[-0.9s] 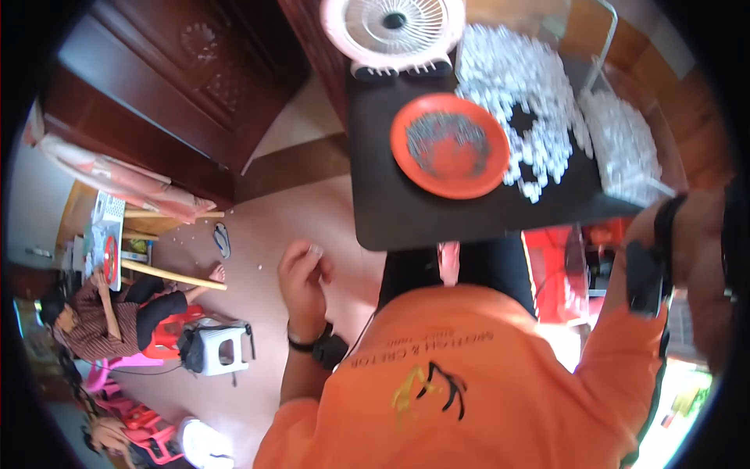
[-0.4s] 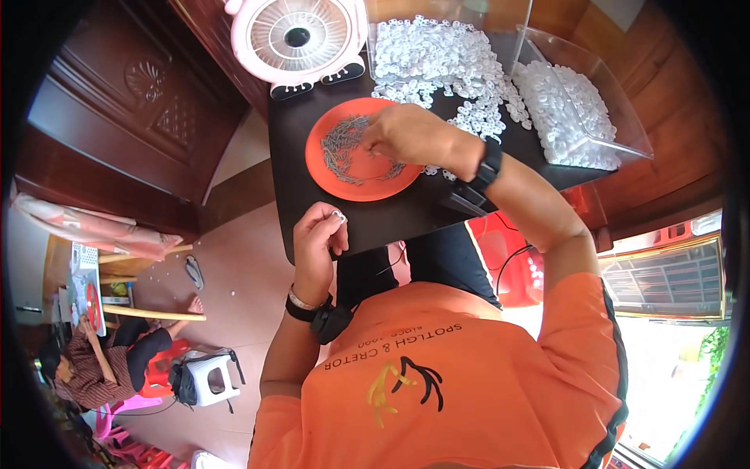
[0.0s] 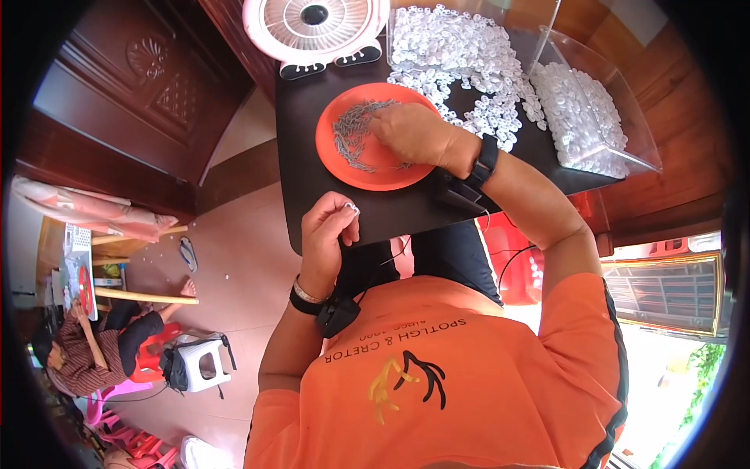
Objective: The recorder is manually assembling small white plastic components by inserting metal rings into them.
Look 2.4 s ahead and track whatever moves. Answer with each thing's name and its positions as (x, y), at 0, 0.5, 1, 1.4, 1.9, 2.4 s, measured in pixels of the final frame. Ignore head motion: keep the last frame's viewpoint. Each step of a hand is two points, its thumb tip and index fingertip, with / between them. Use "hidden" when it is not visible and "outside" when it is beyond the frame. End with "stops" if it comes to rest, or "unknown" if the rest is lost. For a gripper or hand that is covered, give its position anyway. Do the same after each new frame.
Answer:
small white plastic clip: (352, 209) (352, 209) (381, 201) (385, 203) (388, 207) hidden
small grey metal pin: hidden (372, 133) (386, 193) (385, 197) hidden hidden
left hand: (346, 208)/(353, 216) (347, 207)/(354, 214) (375, 198)/(379, 210) (381, 202)/(380, 216) (385, 202)/(385, 219) (382, 204)/(385, 221)
right hand: (386, 140)/(381, 133) (386, 137)/(379, 134) (388, 178)/(394, 202) (386, 186)/(398, 204) (389, 193)/(393, 205) (386, 203)/(397, 212)

